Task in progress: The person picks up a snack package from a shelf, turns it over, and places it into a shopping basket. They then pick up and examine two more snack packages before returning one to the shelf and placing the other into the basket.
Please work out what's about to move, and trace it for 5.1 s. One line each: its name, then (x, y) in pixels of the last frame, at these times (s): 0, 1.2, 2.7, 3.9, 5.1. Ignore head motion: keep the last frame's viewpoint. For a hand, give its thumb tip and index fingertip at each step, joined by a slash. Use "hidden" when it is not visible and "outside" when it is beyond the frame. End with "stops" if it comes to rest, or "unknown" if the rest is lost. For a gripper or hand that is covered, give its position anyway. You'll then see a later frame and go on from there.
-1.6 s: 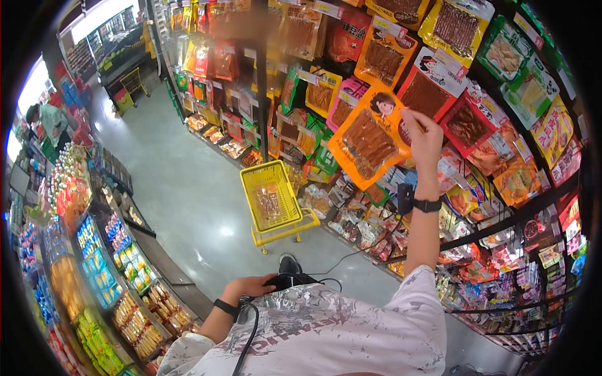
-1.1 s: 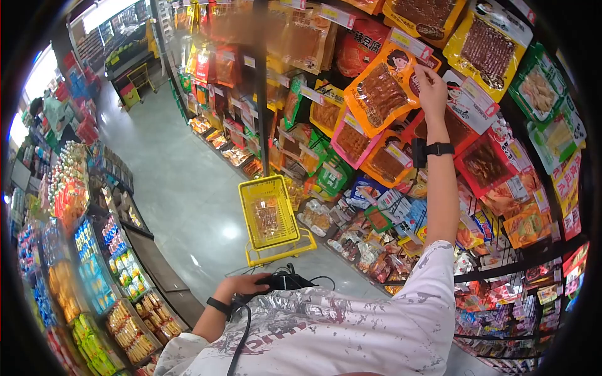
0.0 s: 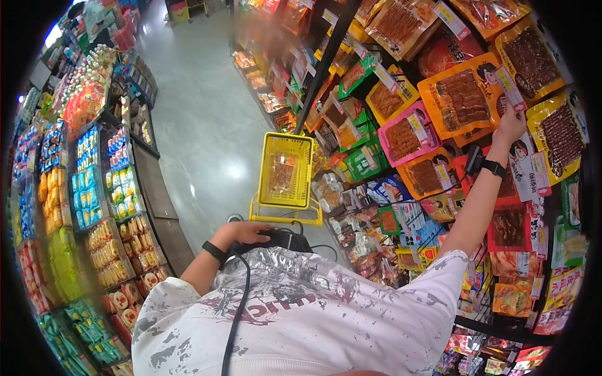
orange snack pack with cartoon girl: (465, 96) (468, 113) stops
left hand: (269, 240)/(274, 227) (217, 225)/(222, 219) (207, 157)/(219, 151) (209, 125)/(212, 128) (205, 131)/(203, 136)
right hand: (509, 97)/(510, 95) (332, 157)/(340, 153) (286, 174)/(285, 177) (285, 171)/(285, 175) (271, 174)/(276, 180)

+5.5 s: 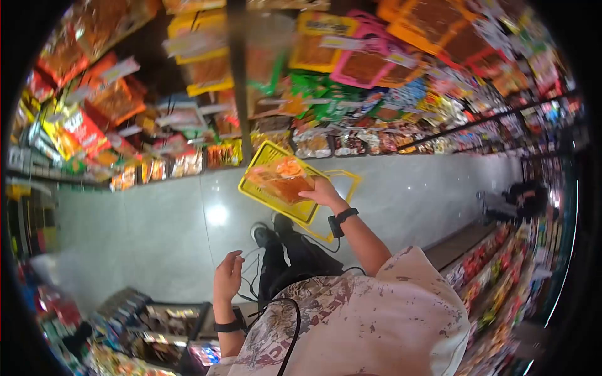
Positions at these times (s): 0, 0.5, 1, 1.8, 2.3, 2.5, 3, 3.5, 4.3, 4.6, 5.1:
tan spicy strip snack pack: (285, 181) (350, 244) (443, 272) (453, 231) (471, 216) (480, 224) (477, 235) (473, 254) (467, 260) (480, 258) (503, 242)
tan spicy strip snack pack with barcode sticker: hidden (303, 250) (395, 279) (467, 248) (474, 231) (481, 234) (481, 239) (477, 250) (470, 254) (481, 253) (502, 241)
left hand: (240, 259)/(240, 253) (323, 269)/(322, 244) (399, 291)/(398, 277) (447, 258)/(449, 249) (467, 245)/(468, 229) (476, 246)/(478, 233) (474, 254)/(475, 241) (466, 262)/(469, 247) (464, 278)/(459, 267) (477, 274)/(471, 265) (498, 258)/(496, 246)
right hand: (300, 194)/(303, 176) (360, 261)/(356, 243) (435, 290)/(437, 278) (459, 284)/(473, 261) (536, 309)/(534, 312) (540, 298)/(546, 301) (530, 301)/(540, 301) (472, 287)/(485, 252) (464, 284)/(474, 258) (476, 277)/(485, 255) (498, 261)/(504, 243)

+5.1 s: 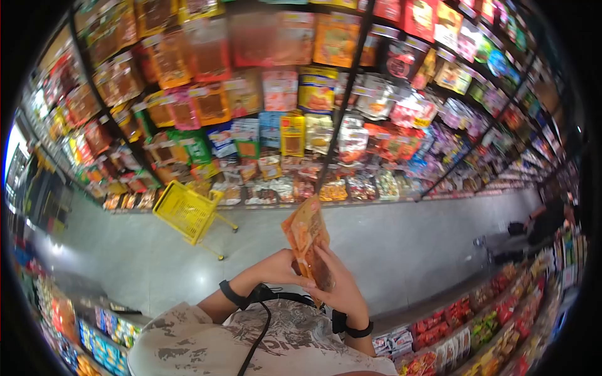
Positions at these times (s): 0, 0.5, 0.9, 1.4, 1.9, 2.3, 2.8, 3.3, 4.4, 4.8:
tan spicy strip snack pack: (294, 240) (344, 226) (384, 193) (399, 192) (425, 226) (426, 235) (411, 256) (350, 301) (170, 254) (161, 209)
tan spicy strip snack pack with barcode sticker: (313, 244) (360, 236) (398, 199) (408, 189) (432, 224) (434, 235) (418, 251) (319, 304) (156, 279) (152, 243)
left hand: (314, 283)/(318, 262) (354, 270)/(358, 251) (391, 232)/(394, 210) (409, 212)/(405, 202) (439, 236)/(427, 236) (442, 250)/(428, 247) (421, 261)/(409, 265) (316, 305)/(323, 306) (168, 283)/(176, 276) (160, 243)/(172, 248)
right hand: (306, 286)/(318, 247) (352, 272)/(366, 240) (394, 228)/(404, 199) (409, 224)/(413, 187) (440, 251)/(433, 222) (448, 262)/(442, 236) (438, 275)/(427, 253) (372, 322)/(351, 302) (198, 250)/(184, 244) (184, 204)/(175, 199)

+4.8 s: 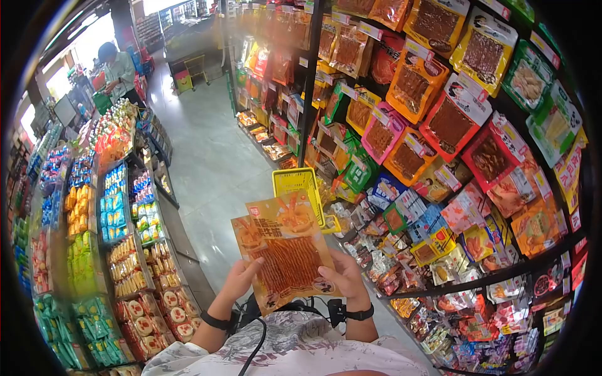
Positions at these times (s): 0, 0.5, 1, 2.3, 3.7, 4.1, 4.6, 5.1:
tan spicy strip snack pack: (293, 244) (261, 181) (207, 156) (326, 55) (355, 55) (353, 53) (338, 47) (338, 47)
tan spicy strip snack pack with barcode sticker: (250, 246) (215, 190) (178, 161) (245, 90) (237, 88) (240, 79) (242, 67) (236, 74)
left hand: (258, 258)/(264, 268) (230, 204)/(233, 200) (185, 173)/(187, 166) (243, 89)/(238, 97) (236, 86)/(236, 92) (236, 79)/(240, 81) (236, 70)/(241, 70) (230, 75)/(236, 75)
right hand: (320, 269)/(316, 249) (273, 186)/(275, 175) (215, 126)/(225, 116) (332, 34)/(339, 36) (362, 32)/(367, 30) (355, 32)/(370, 31) (244, 72)/(258, 63) (231, 80)/(248, 75)

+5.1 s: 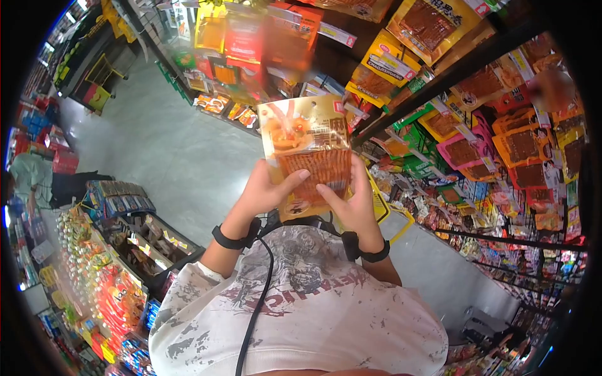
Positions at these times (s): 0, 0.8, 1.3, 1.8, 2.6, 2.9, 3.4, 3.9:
tan spicy strip snack pack with barcode sticker: (308, 155) (402, 207) (413, 209) (417, 157) (477, 80) (476, 74) (476, 71) (475, 79)
left hand: (305, 174)/(303, 155) (394, 248)/(394, 241) (404, 253)/(417, 236) (371, 206)/(381, 182) (339, 143)/(340, 143) (338, 140)/(340, 139) (335, 135)/(338, 134) (323, 138)/(327, 136)
right hand: (319, 188)/(341, 151) (418, 258)/(445, 264) (444, 257)/(449, 239) (477, 163)/(477, 157) (515, 76)/(514, 76) (516, 69)/(516, 69) stops

